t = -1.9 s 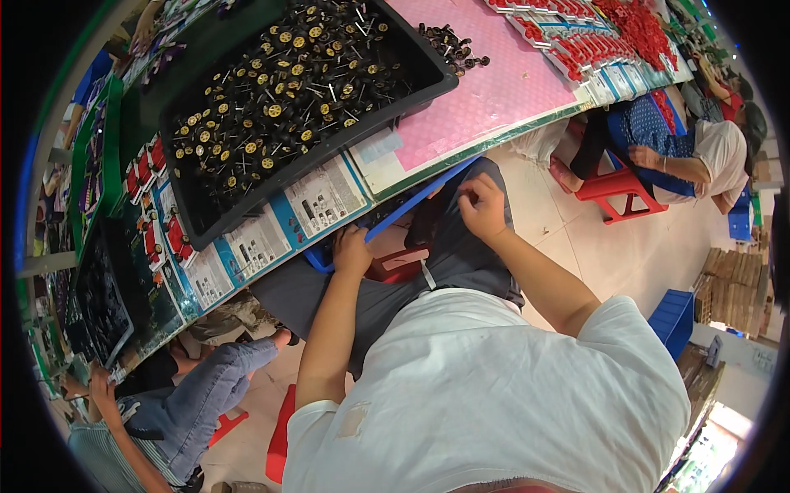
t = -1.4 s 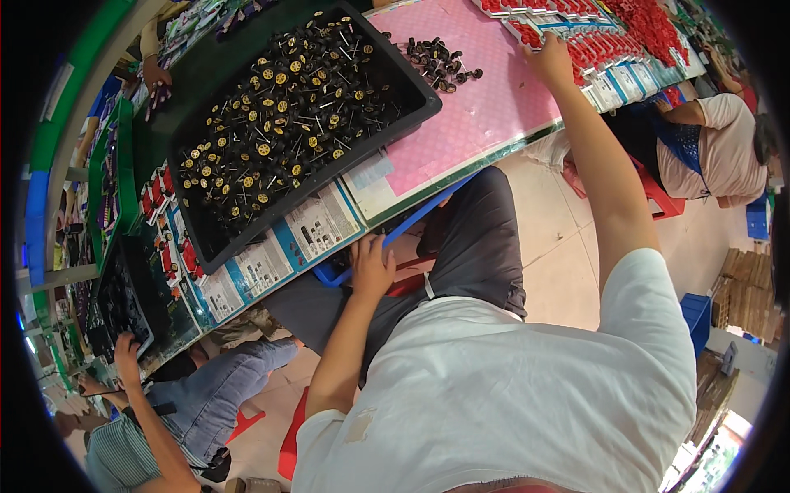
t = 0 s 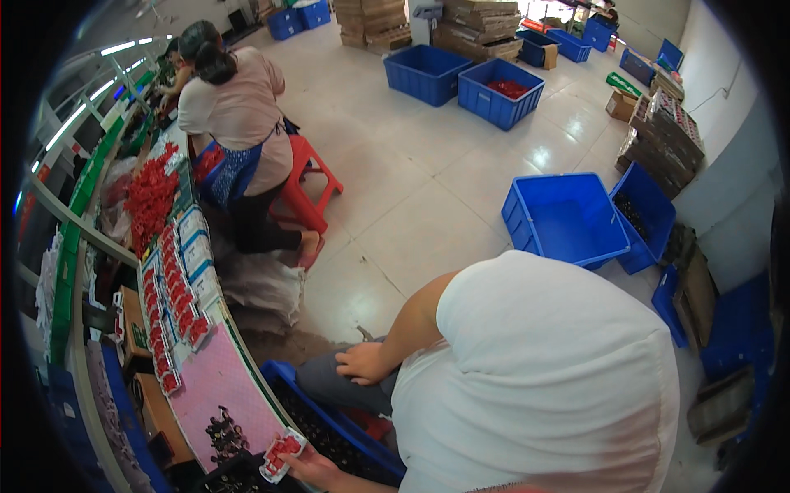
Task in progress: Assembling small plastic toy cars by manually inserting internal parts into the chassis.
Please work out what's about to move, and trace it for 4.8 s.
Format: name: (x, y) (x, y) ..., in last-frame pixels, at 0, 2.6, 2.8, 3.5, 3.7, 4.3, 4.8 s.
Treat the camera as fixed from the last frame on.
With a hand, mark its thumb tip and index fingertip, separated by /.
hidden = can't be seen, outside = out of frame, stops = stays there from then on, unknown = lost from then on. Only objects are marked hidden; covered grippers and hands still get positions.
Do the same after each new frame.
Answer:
red and white toy car chassis: (283, 454) outside outside outside outside outside outside
black wheel axle: (223, 413) (223, 413) (223, 413) (223, 413) (223, 413) (220, 411) (287, 459)
left hand: (277, 456)/(273, 443) (354, 482)/(339, 483) (354, 479)/(340, 479) (362, 490)/(348, 485) (369, 490)/(354, 489) (352, 488)/(338, 484) (348, 479)/(333, 477)

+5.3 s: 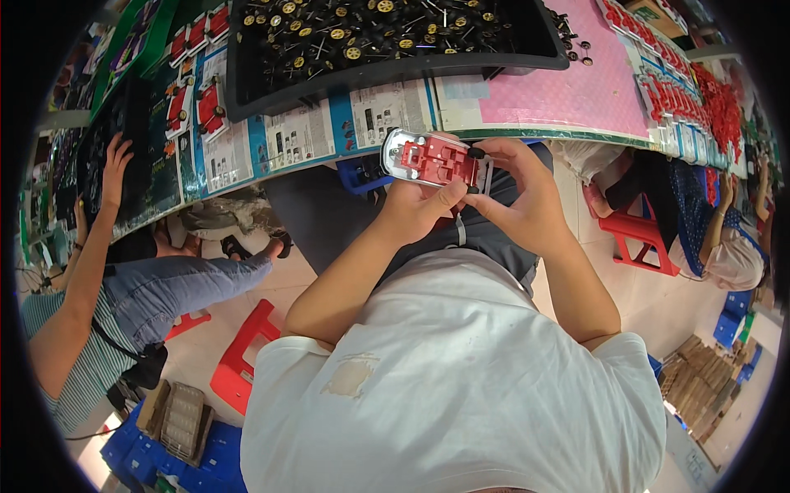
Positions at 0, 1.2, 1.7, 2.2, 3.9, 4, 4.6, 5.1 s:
red and white toy car chassis: (434, 161) (402, 161) (420, 161) (411, 173) (167, 131) (155, 149) (164, 107) (164, 107)
red and white toy car chassis: (649, 101) (649, 101) (649, 101) (649, 101) (649, 101) (649, 101) (651, 104) (520, 142)
black wheel axle: (475, 170) (442, 165) (448, 171) (453, 176) hidden hidden hidden hidden
axle with yellow-hubbed wheels: hidden (527, 24) (415, 148) (402, 167) hidden hidden hidden hidden
left hand: (462, 185)/(458, 148) (441, 176)/(440, 152) (465, 198)/(460, 161) (456, 202)/(447, 160) (162, 130)/(173, 128) (158, 135)/(169, 138) (385, 157)/(388, 159) (541, 158)/(544, 143)
right hand: (471, 200)/(486, 150) (529, 30)/(522, 21) (417, 178)/(428, 144) (415, 190)/(427, 139) (503, 124)/(505, 112) (510, 123)/(513, 110) (655, 133)/(661, 127) (598, 98)/(607, 74)

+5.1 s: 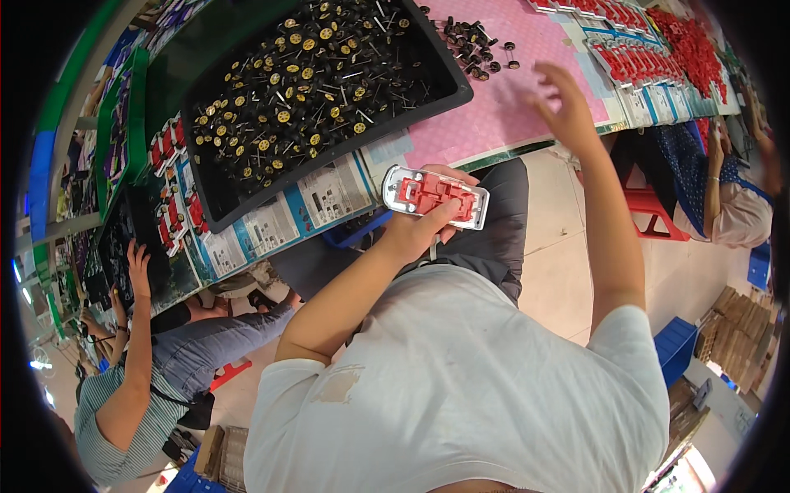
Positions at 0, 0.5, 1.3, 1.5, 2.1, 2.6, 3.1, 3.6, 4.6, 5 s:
red and white toy car chassis: (434, 197) (401, 202) (370, 221) (361, 225) (379, 217) (319, 243) (198, 255) (174, 245) (166, 249) (166, 249)
red and white toy car chassis: (610, 65) (610, 65) (610, 65) (610, 65) (610, 65) (610, 65) (610, 65) (608, 70) (356, 234) (358, 217)
black wheel axle: (511, 55) (464, 170) (410, 209) (402, 212) (378, 227) (360, 238) (214, 255) hidden hidden hidden
axle with yellow-hubbed wheels: hidden hidden (402, 62) (404, 58) (360, 220) (308, 227) (187, 248) hidden hidden hidden
black wheel axle: hidden hidden hidden hidden hidden hidden hidden hidden (518, 62) (415, 205)
left hand: (459, 206)/(467, 183) (427, 213)/(424, 185) (405, 227)/(397, 200) (400, 229)/(391, 203) (427, 242)/(412, 206) (340, 240)/(337, 211) (191, 254)/(197, 247) (160, 236)/(172, 236) (389, 227)/(398, 206) (389, 213)/(398, 180)
right hand: (534, 103)/(536, 74) (470, 193)/(471, 144) (399, 72)/(400, 58) (409, 62)/(403, 51) (374, 237)/(347, 190) (431, 191)/(424, 163) (618, 96)/(634, 88) (610, 86)/(612, 81) (497, 63)/(519, 56) (417, 232)/(418, 181)

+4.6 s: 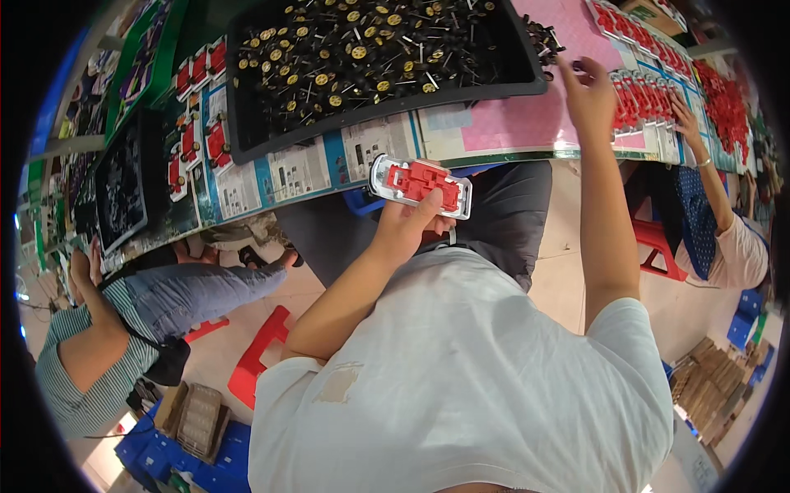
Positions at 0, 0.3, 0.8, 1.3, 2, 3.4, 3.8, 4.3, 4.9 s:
red and white toy car chassis: (421, 186) (428, 169) (390, 181) (390, 187) (392, 182) (406, 183) (408, 188) (406, 186) (270, 211)
black wheel axle: (580, 70) (471, 175) (446, 177) (449, 184) (448, 180) hidden hidden hidden (298, 217)
axle with yellow-hubbed wheels: hidden hidden hidden hidden (475, 59) (406, 180) (399, 182) (403, 179) (260, 196)
left hand: (439, 192)/(447, 174) (443, 177)/(450, 149) (428, 187)/(430, 159) (432, 188)/(435, 162) (431, 182)/(440, 169) (461, 206)/(454, 172) (458, 219)/(456, 197) (450, 220)/(452, 197) (271, 206)/(272, 190)
right hand: (562, 65)/(581, 66) (466, 203)/(481, 151) (457, 174)/(467, 125) (495, 80)/(488, 69) (485, 63)/(474, 57) (431, 180)/(406, 159) (410, 206)/(401, 145) (405, 205)/(400, 157) (580, 139)/(585, 125)

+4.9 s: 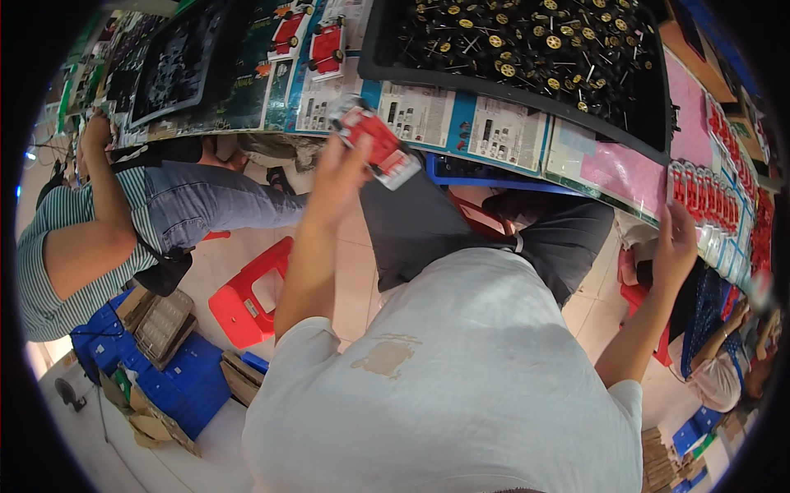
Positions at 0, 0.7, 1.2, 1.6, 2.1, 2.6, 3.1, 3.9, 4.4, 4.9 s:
red and white toy car chassis: (374, 143) (266, 46) stops
red and white toy car chassis: (678, 189) (680, 199) (689, 217) (539, 212) (543, 204) (564, 198) (550, 203) (547, 199) (544, 201) (534, 200)
black wheel axle: hidden hidden hidden hidden (634, 186) (575, 215) (564, 216) (563, 215) (562, 216) (413, 142)
axle with yellow-hubbed wheels: hidden hidden hidden hidden hidden hidden hidden (646, 90) (604, 139) (524, 191)
left hand: (364, 138)/(367, 121) (258, 37)/(267, 42) (348, 112)/(344, 103) (520, 182)/(536, 177) (521, 186)/(533, 166) (557, 214)/(554, 166) (542, 209)/(541, 169) (542, 203)/(543, 172) (547, 210)/(540, 169) (539, 235)/(545, 202)
right hand: (666, 214)/(673, 204) (672, 236)/(682, 226) (671, 261)/(678, 254) (665, 169)/(676, 159) (624, 200)/(633, 197) (564, 240)/(589, 214) (627, 113)/(625, 93) (639, 99)/(654, 74) (598, 164)/(619, 120) (524, 218)/(538, 167)

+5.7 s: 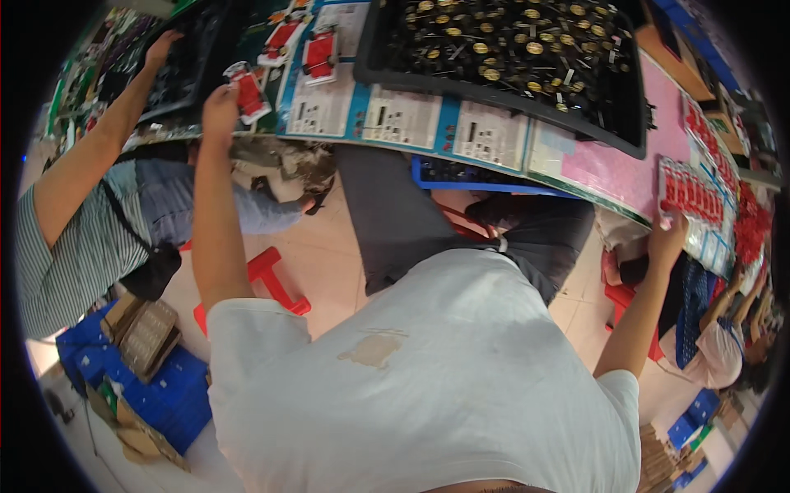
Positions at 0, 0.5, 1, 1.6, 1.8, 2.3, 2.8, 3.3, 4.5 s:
red and white toy car chassis: (248, 94) (250, 58) (258, 56) stops
red and white toy car chassis: (668, 191) (671, 196) (547, 189) (559, 188) (566, 189) (542, 194) (526, 190) (536, 186) (242, 78)
black wheel axle: hidden hidden hidden (628, 198) (567, 210) (545, 210) (537, 210) hidden (249, 92)
axle with yellow-hubbed wheels: hidden hidden hidden hidden hidden hidden (608, 94) (521, 176) (235, 64)
left hand: (236, 83)/(242, 87) (238, 50)/(212, 60) (526, 209)/(530, 179) (540, 198)/(547, 179) (550, 204)/(550, 171) (534, 203)/(539, 179) (526, 203)/(532, 181) (534, 223)/(541, 215) (231, 68)/(244, 72)
right hand: (659, 212)/(671, 205) (665, 231)/(669, 234) (637, 146)/(650, 138) (609, 211)/(638, 184) (552, 231)/(583, 188) (606, 114)/(608, 99) (609, 94)/(618, 95) (521, 202)/(534, 178) (662, 215)/(673, 210)

